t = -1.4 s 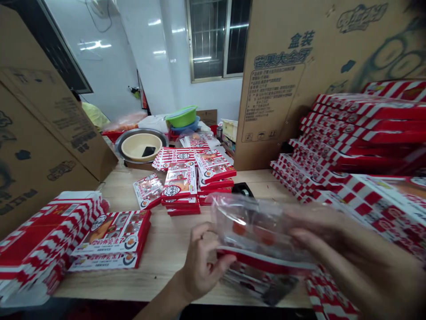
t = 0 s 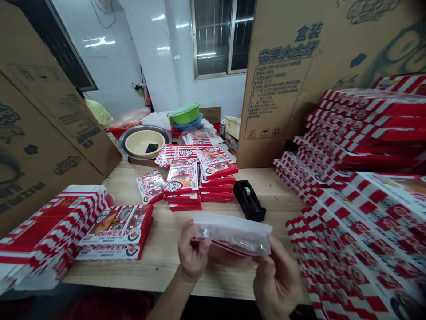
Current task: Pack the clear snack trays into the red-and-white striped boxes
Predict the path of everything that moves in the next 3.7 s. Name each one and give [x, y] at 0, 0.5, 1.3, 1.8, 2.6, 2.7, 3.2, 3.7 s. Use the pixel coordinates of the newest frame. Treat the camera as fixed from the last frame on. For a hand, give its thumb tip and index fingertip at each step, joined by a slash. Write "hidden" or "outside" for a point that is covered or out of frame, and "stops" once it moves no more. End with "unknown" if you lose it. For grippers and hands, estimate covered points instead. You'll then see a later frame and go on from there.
red-and-white snack box: [233, 244] [230, 247] [226, 238] [231, 236] [229, 241] [231, 240] [229, 227] [233, 225]
left hand: [203, 240]/[194, 224] [209, 232]/[218, 223] [210, 237]/[217, 234] [214, 250]/[215, 243] [215, 247]/[212, 245] [216, 246]/[214, 242] [216, 236]/[215, 233] [223, 238]/[227, 237]
right hand: [261, 250]/[262, 235] [259, 244]/[252, 240] [246, 243]/[241, 243] [247, 244]/[238, 241] [259, 201]/[259, 206] [255, 200]/[257, 206] [260, 210]/[264, 219] [239, 224]/[247, 249]

